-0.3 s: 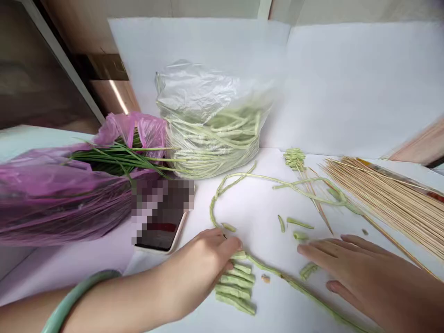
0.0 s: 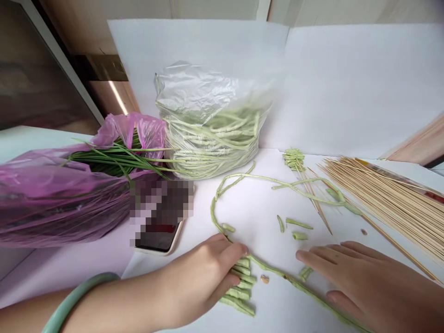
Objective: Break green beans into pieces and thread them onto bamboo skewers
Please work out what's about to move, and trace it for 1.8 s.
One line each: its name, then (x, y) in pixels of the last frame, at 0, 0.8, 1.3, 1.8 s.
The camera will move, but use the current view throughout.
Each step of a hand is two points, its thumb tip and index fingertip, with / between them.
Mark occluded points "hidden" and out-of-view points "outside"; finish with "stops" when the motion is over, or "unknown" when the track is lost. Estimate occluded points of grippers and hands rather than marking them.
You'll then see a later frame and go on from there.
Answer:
left hand: (236, 277)/(251, 264) (248, 309)/(268, 292) (247, 305)/(269, 286) (242, 292)/(262, 276)
right hand: (338, 276)/(299, 260) (359, 242)/(351, 225) unknown

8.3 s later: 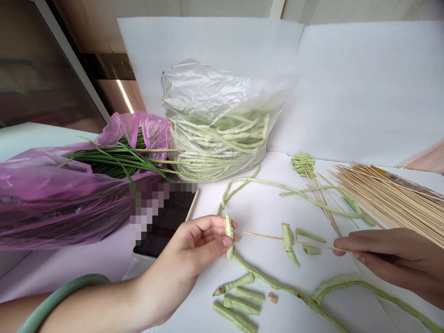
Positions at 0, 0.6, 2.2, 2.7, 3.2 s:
bamboo skewer: (298, 242) (290, 247) (286, 261) (284, 259) (286, 238)
bent green bean piece: (289, 244) (281, 251) (271, 264) (270, 261) (272, 238)
pale straight green bean piece: (230, 236) (230, 240) (230, 254) (230, 253) (235, 225)
left hand: (239, 237)/(235, 246) (242, 242)/(236, 256) (244, 254)/(236, 272) (245, 255)/(238, 268) (188, 200)/(194, 205)
right hand: (353, 248)/(342, 250) (340, 251)/(327, 250) (334, 272)/(315, 261) (325, 264)/(310, 260) (325, 246)/(309, 246)

